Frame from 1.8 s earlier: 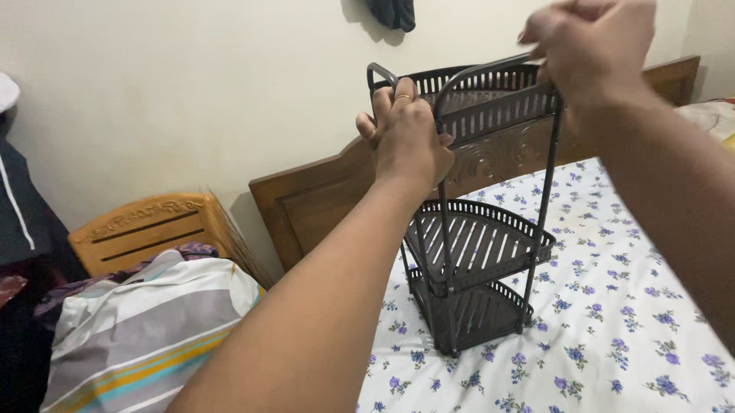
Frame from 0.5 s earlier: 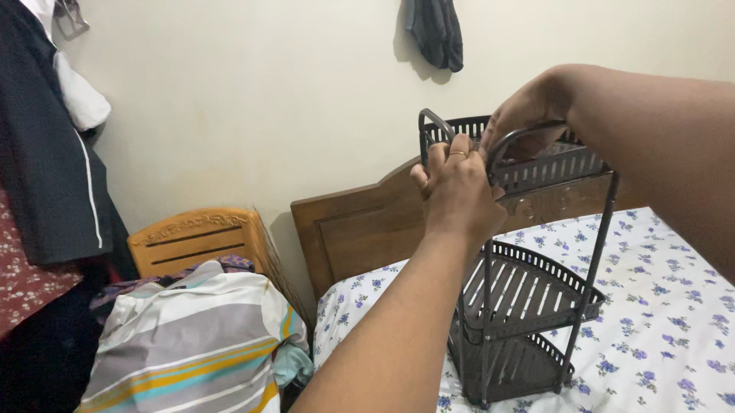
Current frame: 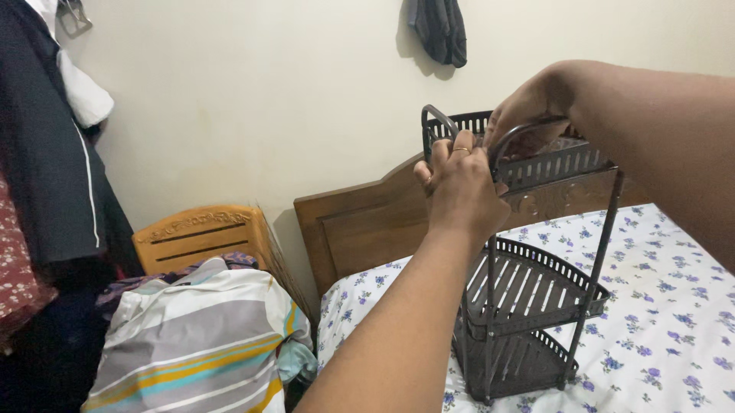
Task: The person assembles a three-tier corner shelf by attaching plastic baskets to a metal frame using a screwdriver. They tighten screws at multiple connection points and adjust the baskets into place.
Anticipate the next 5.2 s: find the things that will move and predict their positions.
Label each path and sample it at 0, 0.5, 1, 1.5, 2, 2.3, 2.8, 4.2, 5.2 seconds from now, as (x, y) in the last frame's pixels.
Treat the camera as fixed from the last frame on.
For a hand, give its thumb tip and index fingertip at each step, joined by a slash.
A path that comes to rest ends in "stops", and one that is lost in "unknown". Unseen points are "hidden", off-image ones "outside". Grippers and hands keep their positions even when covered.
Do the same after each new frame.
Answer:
black three-tier corner shelf: (526, 259) (523, 259) (525, 257) (523, 258) (522, 260) (524, 257) (520, 256) (539, 255) (561, 274)
left hand: (495, 198)/(484, 165) (490, 196)/(483, 160) (496, 201)/(484, 155) (496, 196)/(485, 167) (473, 186)/(478, 165) (472, 186)/(475, 173) (505, 196)/(489, 162) (511, 189)/(504, 161) (557, 202)/(559, 203)
right hand: (487, 153)/(494, 163) (485, 156)/(488, 168) (485, 154)/(489, 167) (487, 158)/(492, 171) (487, 158)/(491, 168) (490, 156)/(495, 166) (486, 155)/(491, 167) outside outside

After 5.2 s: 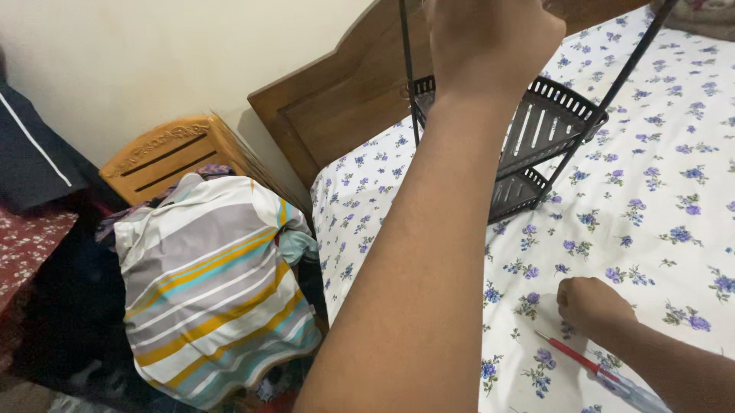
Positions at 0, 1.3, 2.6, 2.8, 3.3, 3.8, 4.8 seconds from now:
black three-tier corner shelf: (534, 98) (518, 66) (508, 78) (510, 78) (509, 76) (506, 78) hidden
left hand: (528, 4)/(530, 5) outside outside outside outside outside unknown
right hand: (565, 309)/(562, 308) outside outside outside outside outside (652, 287)/(655, 289)

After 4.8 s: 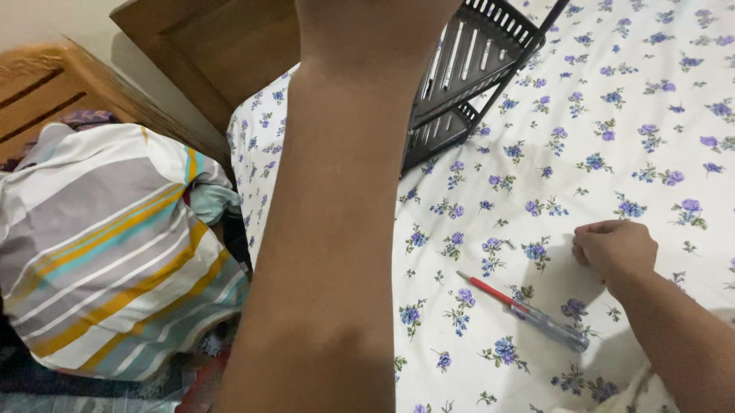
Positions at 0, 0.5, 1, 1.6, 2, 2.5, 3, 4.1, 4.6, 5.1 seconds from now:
black three-tier corner shelf: hidden hidden (475, 38) outside outside (467, 16) (474, 14) (457, 1) (448, 5) outside
right hand: (577, 237)/(579, 238) (466, 313)/(463, 305) outside outside outside outside outside outside outside outside

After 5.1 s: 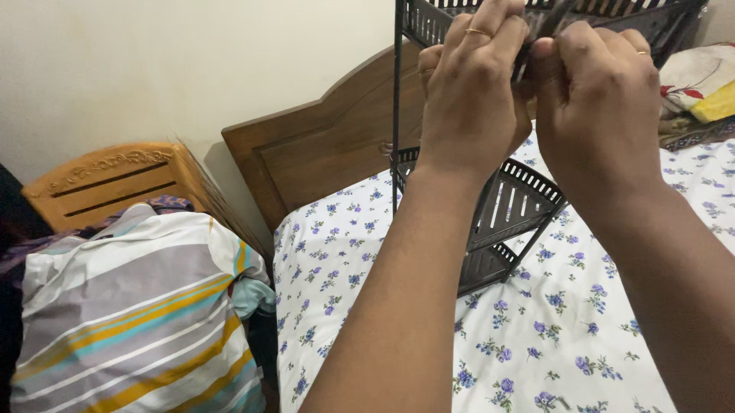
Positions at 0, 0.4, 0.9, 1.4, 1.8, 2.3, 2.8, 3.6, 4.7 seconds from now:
black three-tier corner shelf: (513, 172) (514, 172) (511, 162) (509, 167) (511, 164) (508, 164) (503, 160) (499, 163) (502, 168)
small silver screw: hidden hidden hidden hidden hidden (503, 65) (496, 61) (484, 64) hidden
left hand: (533, 56)/(525, 48) (526, 64)/(525, 40) (515, 70)/(515, 43) (516, 77)/(519, 45) (507, 89)/(518, 41) (499, 101)/(493, 48) (504, 100)/(467, 42) (483, 104)/(471, 57) (500, 88)/(495, 54)
right hand: (551, 63)/(566, 82) (547, 64)/(559, 87) (524, 59)/(542, 86) (529, 62)/(545, 78) (539, 55)/(540, 85) (515, 66)/(512, 45) (499, 68)/(479, 53) (534, 71)/(553, 59) (498, 68)/(520, 81)

